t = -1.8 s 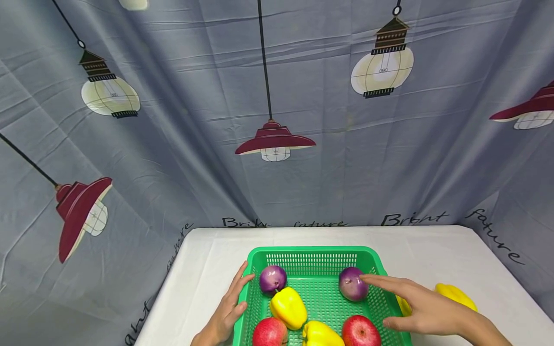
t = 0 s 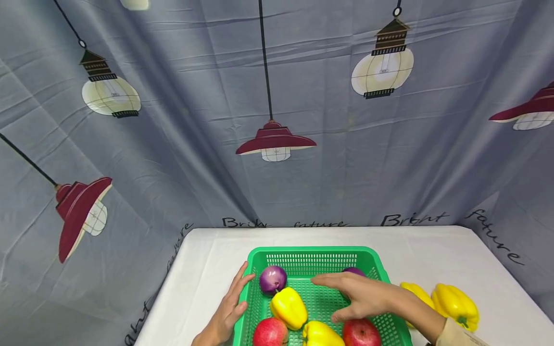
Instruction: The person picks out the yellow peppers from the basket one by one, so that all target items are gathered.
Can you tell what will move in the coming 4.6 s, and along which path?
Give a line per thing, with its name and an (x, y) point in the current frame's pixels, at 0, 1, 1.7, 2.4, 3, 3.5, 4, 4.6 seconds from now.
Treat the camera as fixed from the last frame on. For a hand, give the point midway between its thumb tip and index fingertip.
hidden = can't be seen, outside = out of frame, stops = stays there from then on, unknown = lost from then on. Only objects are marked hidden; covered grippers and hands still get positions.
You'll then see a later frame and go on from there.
right hand: (325, 301) (297, 307) (291, 311) (290, 318) (290, 315) (290, 314) (291, 310) (298, 303)

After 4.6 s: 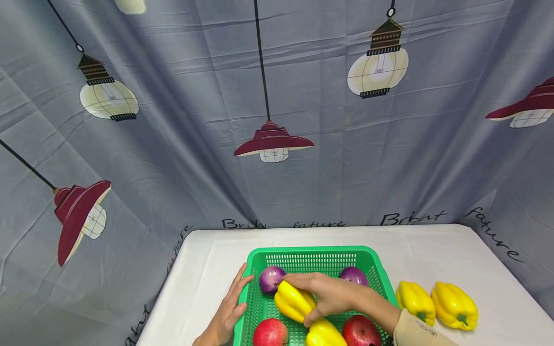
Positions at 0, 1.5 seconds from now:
yellow bell pepper: (295, 302) (333, 288)
right hand: (298, 303) (343, 283)

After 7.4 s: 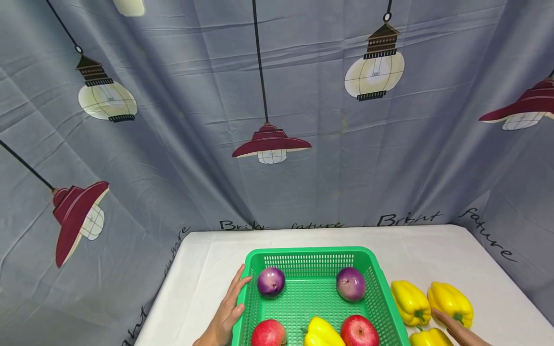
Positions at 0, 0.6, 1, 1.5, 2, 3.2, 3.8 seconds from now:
right hand: (437, 330) (412, 313) (391, 307) (368, 302) (346, 302) (320, 319) (319, 332)

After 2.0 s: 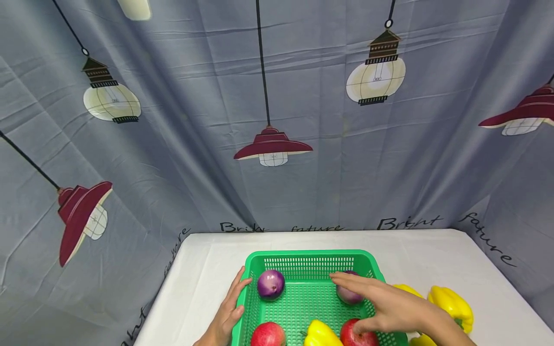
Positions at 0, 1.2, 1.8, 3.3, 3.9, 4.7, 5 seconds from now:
yellow bell pepper: (323, 335) (323, 335) (323, 335) (318, 335) (323, 329) (331, 323) (335, 321)
right hand: (346, 305) (320, 321) (318, 335) (326, 345) (324, 336) (331, 324) (336, 320)

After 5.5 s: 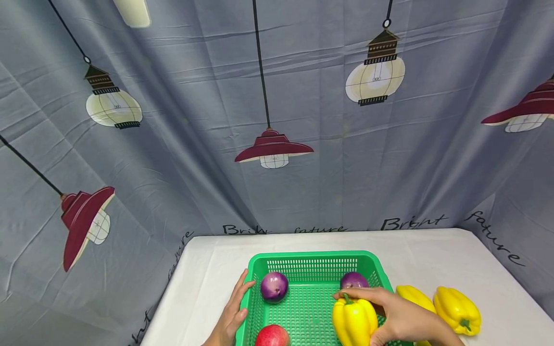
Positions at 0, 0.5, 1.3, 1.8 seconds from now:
yellow bell pepper: (355, 323) (386, 324) (423, 328) (448, 331)
right hand: (357, 314) (390, 312) (426, 326) (454, 328)

